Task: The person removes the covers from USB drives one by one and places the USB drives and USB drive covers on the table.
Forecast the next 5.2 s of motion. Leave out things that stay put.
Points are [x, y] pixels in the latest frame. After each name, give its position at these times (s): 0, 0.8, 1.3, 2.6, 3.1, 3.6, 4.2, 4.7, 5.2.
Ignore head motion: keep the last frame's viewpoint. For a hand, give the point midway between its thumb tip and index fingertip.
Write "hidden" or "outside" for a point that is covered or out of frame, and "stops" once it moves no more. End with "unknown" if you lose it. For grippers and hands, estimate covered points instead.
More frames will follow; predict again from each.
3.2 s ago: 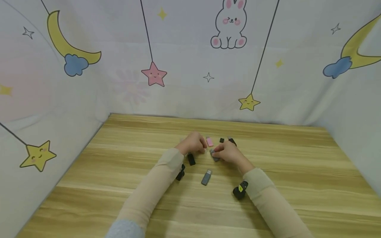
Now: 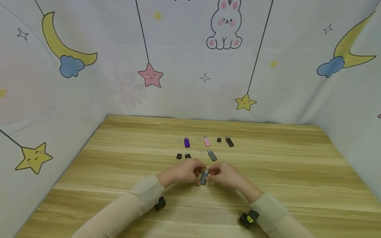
gray USB drive: [204, 178] [204, 178] [205, 181] [206, 186] [208, 184] [211, 193] [212, 201] [214, 199] [222, 180]
clear USB cover: [206, 171] [203, 173] [202, 175] [201, 184] [202, 183] [205, 193] [206, 200] [208, 198] [210, 179]
left hand: [200, 174] [202, 177] [200, 179] [198, 185] [200, 185] [203, 195] [205, 201] [207, 197] [208, 180]
right hand: [204, 174] [202, 177] [202, 180] [204, 184] [203, 184] [203, 194] [205, 201] [208, 198] [217, 179]

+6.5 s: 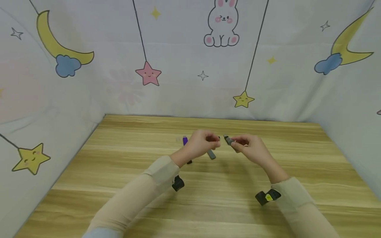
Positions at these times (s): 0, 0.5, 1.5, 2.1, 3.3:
gray USB drive: [232, 143] [236, 144] [235, 151] stops
clear USB cover: [219, 140] [224, 140] [226, 146] stops

